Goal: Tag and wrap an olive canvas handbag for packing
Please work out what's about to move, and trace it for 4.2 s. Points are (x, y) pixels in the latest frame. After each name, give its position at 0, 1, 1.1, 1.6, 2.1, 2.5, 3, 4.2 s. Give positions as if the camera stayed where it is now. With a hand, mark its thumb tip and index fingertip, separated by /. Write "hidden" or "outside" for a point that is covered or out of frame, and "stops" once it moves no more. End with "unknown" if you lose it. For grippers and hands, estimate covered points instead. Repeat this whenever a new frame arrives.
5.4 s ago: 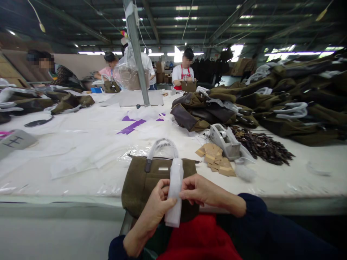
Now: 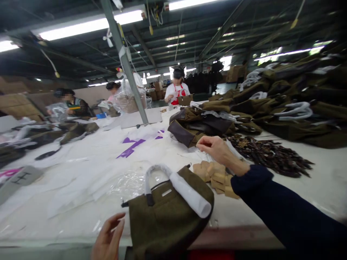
olive canvas handbag: (169, 215) (163, 217) (163, 217) (165, 221) (163, 227) (163, 227) (163, 226) (167, 225)
brown barcode hang tag: hidden (167, 192) (167, 193) (169, 198) (159, 202) (153, 216) (155, 211) (155, 211)
left hand: (125, 221)/(124, 217) (145, 195)/(149, 190) (146, 196)/(150, 192) (143, 196)/(145, 193) (142, 197)/(142, 197) (140, 197)/(141, 196) (141, 197)/(139, 193) (141, 210)/(142, 211)
right hand: (198, 147)/(198, 149) (160, 186)/(159, 184) (157, 188)/(157, 187) (156, 193)/(154, 192) (146, 189)/(148, 193) (145, 207)/(142, 206) (146, 199)/(143, 200) (147, 197)/(146, 197)

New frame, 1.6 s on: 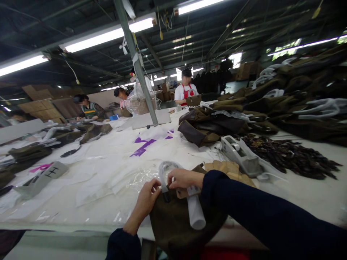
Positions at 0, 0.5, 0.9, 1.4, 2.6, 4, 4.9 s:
brown barcode hang tag: (184, 193) (174, 196) (170, 208) (171, 204) (171, 204) (169, 201) (167, 202)
left hand: (160, 190)/(161, 188) (159, 191)/(159, 190) (157, 190)/(157, 190) (159, 190)/(156, 186) (158, 203)/(159, 204) (157, 191)/(158, 188) (159, 191)/(158, 191)
right hand: (171, 188)/(169, 187) (162, 183)/(164, 187) (162, 200)/(159, 199) (162, 192)/(159, 193) (163, 191)/(162, 192) (162, 188)/(163, 190) (160, 185)/(161, 186)

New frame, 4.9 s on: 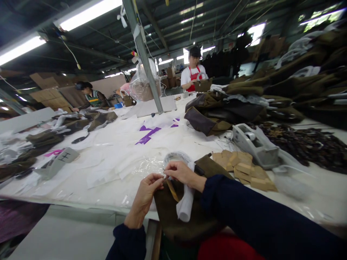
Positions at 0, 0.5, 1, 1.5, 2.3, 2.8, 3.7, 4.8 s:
left hand: (164, 179)/(163, 179) (164, 179)/(164, 177) (167, 179)/(166, 177) (168, 179)/(167, 178) (168, 178)/(167, 177) (170, 180)/(170, 181) stops
right hand: (165, 173)/(166, 175) (168, 176)/(167, 177) (169, 178)/(168, 180) (170, 178)/(169, 180) (170, 177)/(170, 179) (171, 179)/(171, 181) stops

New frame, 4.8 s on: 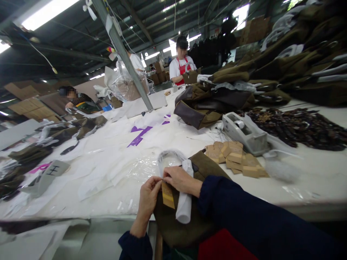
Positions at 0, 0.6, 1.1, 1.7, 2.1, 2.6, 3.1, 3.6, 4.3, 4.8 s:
olive canvas handbag: (187, 202) (187, 201) (193, 206) (194, 202) stops
white protective wrap sleeve: (184, 201) (184, 201) (193, 202) (192, 199) (191, 198) (191, 199) stops
brown barcode hang tag: (168, 196) (169, 191) (175, 198) stops
left hand: (163, 181)/(163, 182) (158, 185)/(155, 180) (178, 221)/(181, 209) (178, 214)/(176, 210) (178, 214)/(173, 209) (178, 214)/(171, 204) stops
right hand: (166, 180)/(165, 180) (175, 180)/(169, 178) (194, 197)/(192, 198) (197, 197)/(193, 197) (197, 196)/(194, 196) (197, 197)/(185, 193) (197, 199)/(183, 197) (195, 199)/(183, 199) stops

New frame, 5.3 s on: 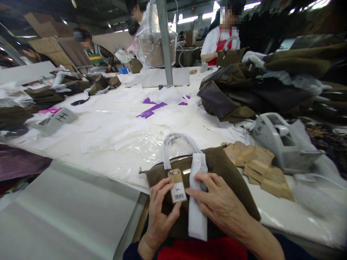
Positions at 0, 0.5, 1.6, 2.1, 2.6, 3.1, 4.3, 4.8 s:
olive canvas handbag: (198, 196) (198, 197) (198, 197) (198, 196) (199, 201) outside (217, 223) (188, 182)
white protective wrap sleeve: (198, 196) (198, 197) (198, 197) (202, 199) (215, 213) hidden outside hidden
brown barcode hang tag: (177, 186) (177, 186) (177, 187) (180, 189) (183, 196) hidden outside outside
left hand: (175, 199)/(174, 186) (175, 199)/(174, 186) (175, 198)/(172, 184) (162, 159)/(159, 150) (180, 138)/(176, 140) unknown
right hand: (201, 198)/(187, 191) (201, 196)/(186, 189) (201, 198)/(185, 192) (203, 200)/(189, 192) (220, 207)/(208, 196) (344, 155)/outside (287, 205)/(258, 208) (188, 151)/(172, 149)

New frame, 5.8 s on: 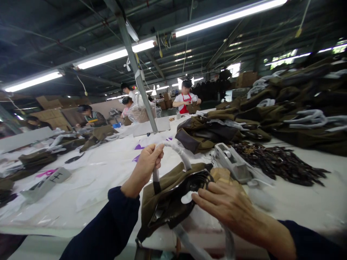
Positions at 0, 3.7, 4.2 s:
olive canvas handbag: (172, 199) (182, 207) (184, 210)
dark shoulder strap with clasps: (195, 188) outside outside
left hand: (165, 145)/(162, 153) outside outside
right hand: (206, 201)/(193, 198) outside outside

